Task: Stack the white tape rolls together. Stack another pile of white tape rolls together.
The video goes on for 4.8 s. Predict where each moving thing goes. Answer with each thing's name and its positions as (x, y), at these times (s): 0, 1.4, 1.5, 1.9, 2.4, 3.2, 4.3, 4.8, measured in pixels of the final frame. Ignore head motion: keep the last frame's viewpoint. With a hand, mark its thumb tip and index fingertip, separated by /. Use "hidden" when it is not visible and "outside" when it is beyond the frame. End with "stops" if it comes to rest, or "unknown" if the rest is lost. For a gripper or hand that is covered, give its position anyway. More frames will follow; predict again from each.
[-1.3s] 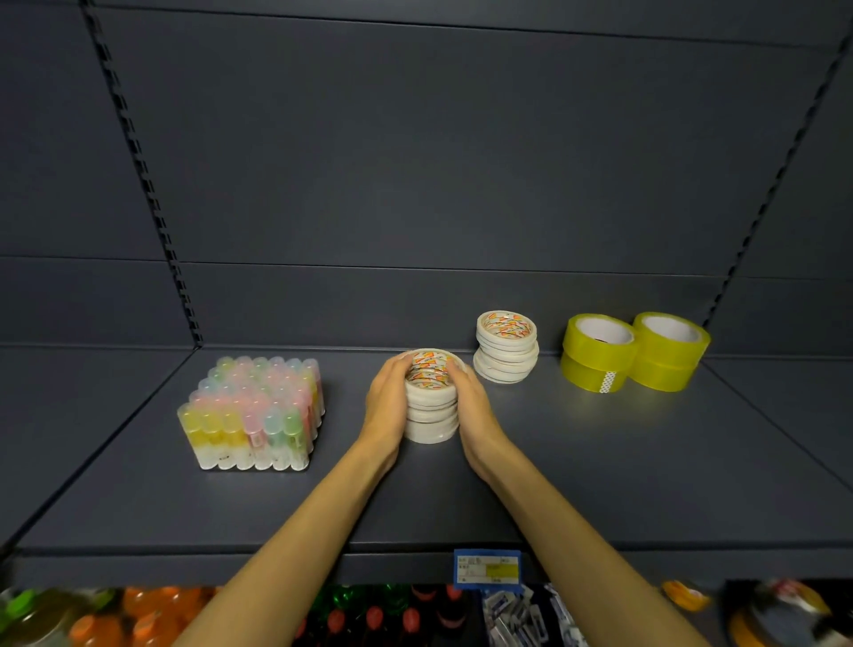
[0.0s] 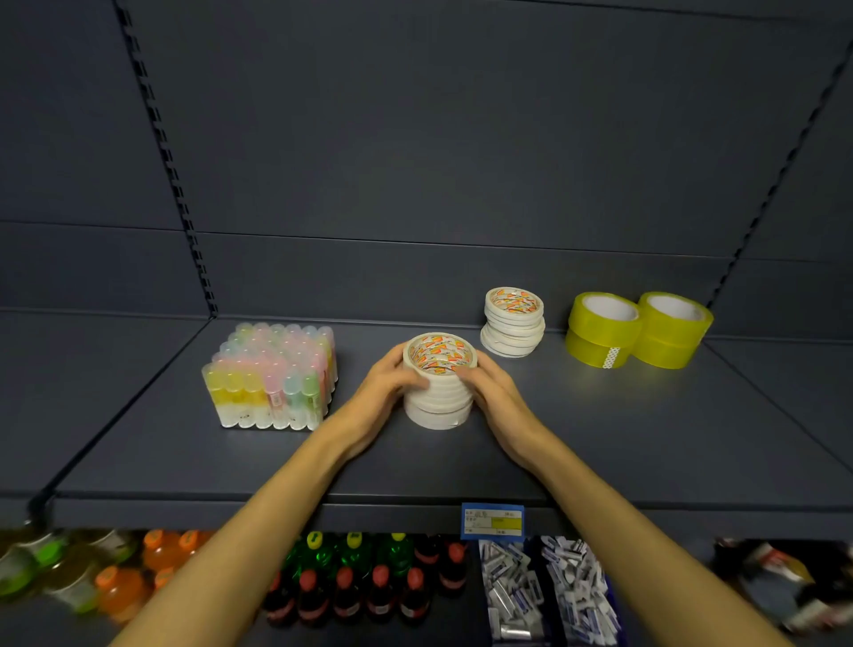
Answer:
stack of white tape rolls: (439, 380) (431, 387) (431, 387) (429, 389) (421, 389) (411, 389) stops
stack of white tape rolls: (512, 321) (512, 321) (512, 321) (512, 321) (512, 321) (512, 321) (528, 343) (543, 390)
left hand: (430, 385)/(434, 351) (422, 421)/(412, 352) (423, 413)/(417, 348) (418, 420)/(412, 359) (408, 438)/(403, 378) (519, 301)/(496, 259) (517, 322)/(507, 317) (523, 372)/(520, 366)
right hand: (456, 365)/(447, 353) (442, 425)/(451, 361) (445, 413)/(452, 354) (444, 422)/(454, 363) (430, 442)/(441, 371) (549, 353)/(554, 327) (552, 330)/(535, 329) (577, 375)/(554, 371)

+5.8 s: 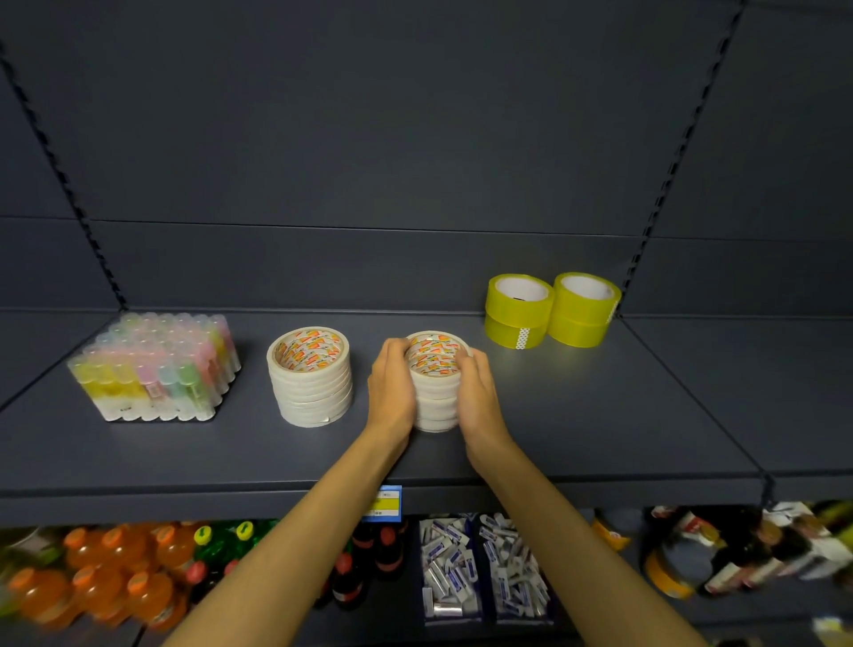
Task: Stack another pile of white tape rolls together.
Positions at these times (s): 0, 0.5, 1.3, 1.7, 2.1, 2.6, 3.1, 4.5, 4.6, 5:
left hand: (407, 340)/(428, 348) (409, 334)/(423, 330) (432, 403)/(412, 353) (428, 405)/(415, 352) (424, 424)/(408, 369) (421, 419)/(408, 370) (420, 419)/(412, 369) (425, 430)/(410, 370) stops
right hand: (461, 355)/(450, 350) (452, 359)/(448, 343) (452, 413)/(459, 360) (456, 407)/(460, 365) (455, 427)/(463, 370) (448, 417)/(455, 364) (446, 411)/(453, 364) (438, 423)/(456, 372) stops

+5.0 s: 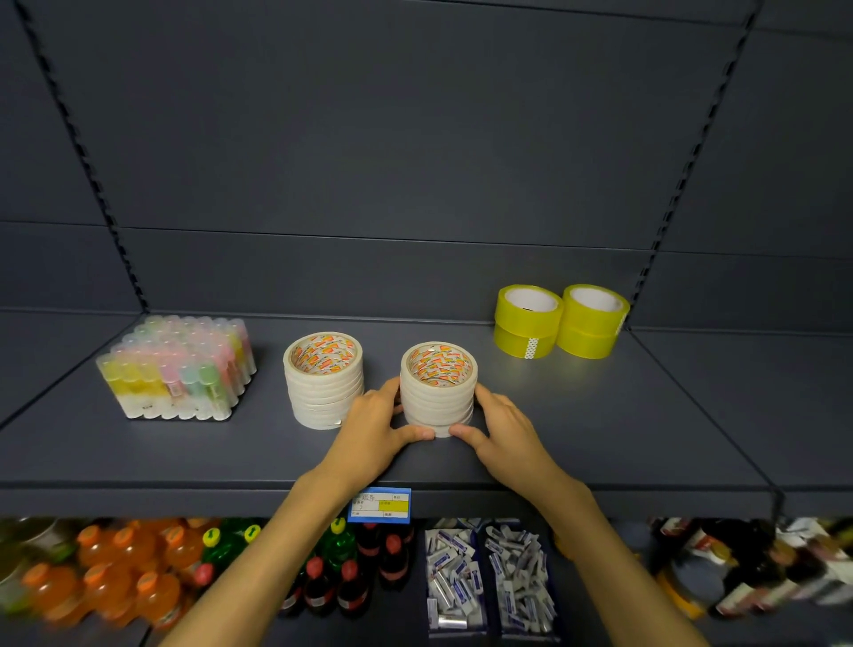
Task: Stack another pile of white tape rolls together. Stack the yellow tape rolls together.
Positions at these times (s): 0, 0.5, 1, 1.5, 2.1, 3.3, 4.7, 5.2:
stack of two yellow tape rolls: (528, 321) (528, 321) (528, 321) (528, 321) (542, 319) (546, 354) (562, 391) (554, 389)
left hand: (437, 431)/(416, 376) (431, 416)/(426, 378) (437, 414)/(427, 381) (441, 376)/(426, 321) (553, 330)/(520, 305) (547, 337)/(526, 327) (578, 422)/(540, 374) (560, 422)/(532, 376)
right hand: (452, 425)/(462, 382) (456, 416)/(459, 378) (457, 412)/(460, 372) (491, 397)/(492, 363) (561, 365)/(568, 335) (575, 391)/(581, 355) (577, 428)/(586, 375) (569, 427)/(579, 378)

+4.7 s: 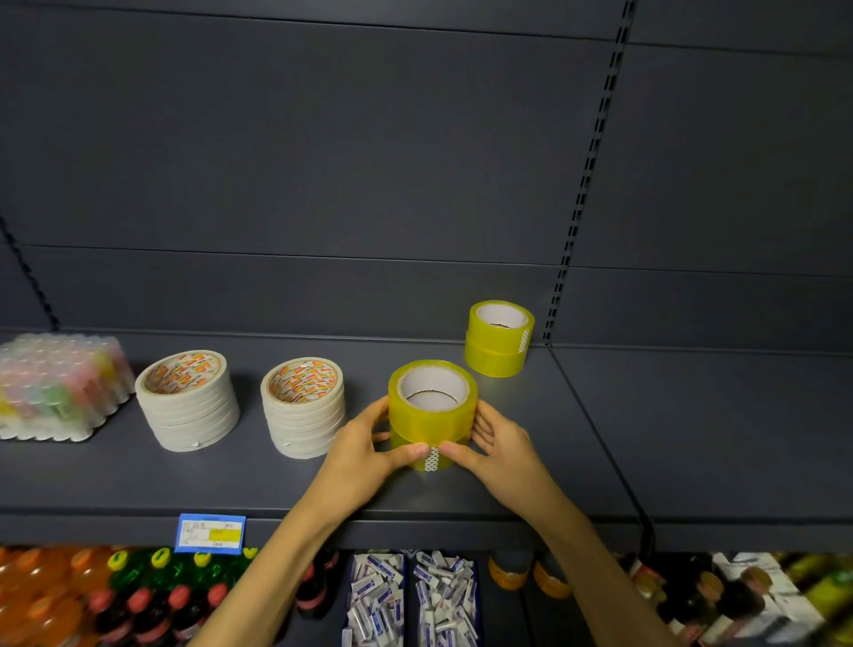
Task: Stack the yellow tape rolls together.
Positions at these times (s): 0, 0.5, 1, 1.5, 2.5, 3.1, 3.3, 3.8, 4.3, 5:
stack of two yellow tape rolls: (498, 339) (498, 339) (498, 339) (498, 339) (502, 337) (529, 392) (528, 412) (534, 413) (541, 416) (547, 417)
left hand: (431, 447)/(412, 395) (421, 447)/(406, 398) (423, 449)/(407, 398) (435, 416)/(406, 360) (491, 335)/(468, 324) (557, 443)/(499, 367) (566, 472)/(507, 388) (556, 463)/(494, 400) (557, 467)/(502, 397) (562, 469)/(533, 395)
right hand: (443, 453)/(457, 397) (437, 451)/(452, 400) (437, 449)/(451, 398) (482, 427)/(489, 387) (528, 387)/(522, 334) (562, 463)/(559, 396) (551, 470)/(567, 419) (541, 443)/(551, 382) (557, 442)/(557, 383) (557, 451)/(563, 394)

